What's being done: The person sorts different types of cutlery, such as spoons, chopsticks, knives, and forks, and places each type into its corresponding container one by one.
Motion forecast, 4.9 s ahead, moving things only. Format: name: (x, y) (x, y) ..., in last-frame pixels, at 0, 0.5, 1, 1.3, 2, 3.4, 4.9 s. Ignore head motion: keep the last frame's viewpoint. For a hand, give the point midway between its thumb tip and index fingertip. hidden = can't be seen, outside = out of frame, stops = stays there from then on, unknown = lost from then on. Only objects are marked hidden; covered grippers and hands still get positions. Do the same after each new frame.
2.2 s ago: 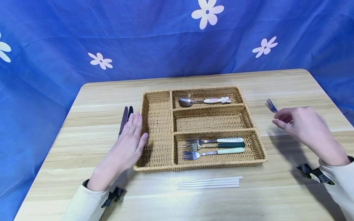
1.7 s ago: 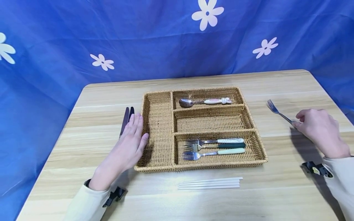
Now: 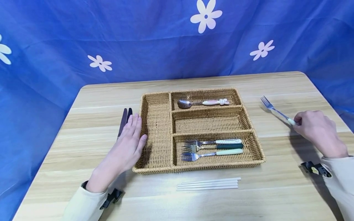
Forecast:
fork with pale green handle: (288, 120) (283, 117) (279, 114) (273, 114) (253, 122) (218, 147) (217, 149)
right hand: (288, 126) (288, 123) (283, 123) (277, 122) (258, 130) (222, 147) (222, 149)

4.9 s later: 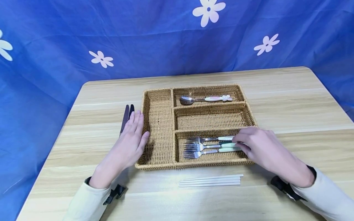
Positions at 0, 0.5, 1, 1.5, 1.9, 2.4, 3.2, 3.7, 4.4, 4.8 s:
white chopstick: (210, 185) (210, 185) (210, 184) (210, 183) (211, 183) (211, 181) (205, 171) (213, 130) (214, 114) (212, 114)
right hand: (225, 146) (218, 187) (222, 187) (223, 183) (223, 182) (220, 181) (222, 169) (235, 132) (227, 114) (220, 114)

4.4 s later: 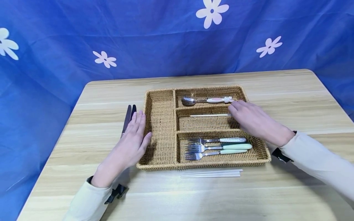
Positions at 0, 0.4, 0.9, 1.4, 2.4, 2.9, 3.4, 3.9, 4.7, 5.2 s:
white chopstick: (211, 176) (211, 176) (211, 176) (211, 176) (211, 176) (211, 178) (211, 179) (211, 180) (209, 185) (212, 177)
right hand: (229, 116) (222, 115) (225, 113) (234, 130) (224, 179) (228, 179) (230, 180) (229, 182) (226, 184) (224, 171)

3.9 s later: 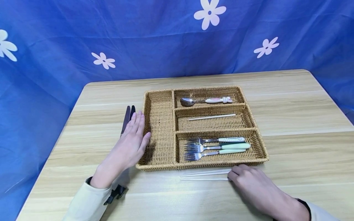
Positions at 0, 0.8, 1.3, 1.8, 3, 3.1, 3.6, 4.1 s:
white chopstick: (210, 179) (208, 184) (211, 177) (209, 154) (213, 116) stops
right hand: (228, 181) (225, 183) (223, 170) (234, 153) (227, 118) (229, 118) (225, 118) (220, 120)

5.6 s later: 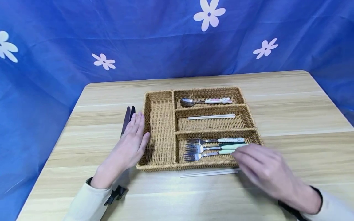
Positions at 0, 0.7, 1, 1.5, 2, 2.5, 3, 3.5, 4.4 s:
white chopstick: (210, 174) (210, 174) (210, 175) (210, 175) (211, 179) (209, 183) (204, 187) (211, 153) (215, 123)
right hand: (225, 160) (221, 180) (224, 181) (226, 180) (228, 181) (224, 187) (219, 181) (236, 154) (232, 127)

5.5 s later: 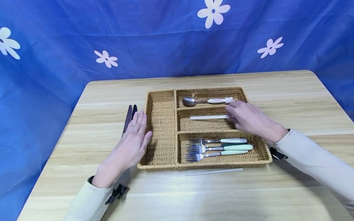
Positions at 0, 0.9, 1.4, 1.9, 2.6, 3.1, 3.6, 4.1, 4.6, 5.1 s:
right hand: (223, 118) (222, 120) (220, 119) (227, 114) (229, 155) (224, 175) (218, 177) (219, 179) (227, 184) (230, 182)

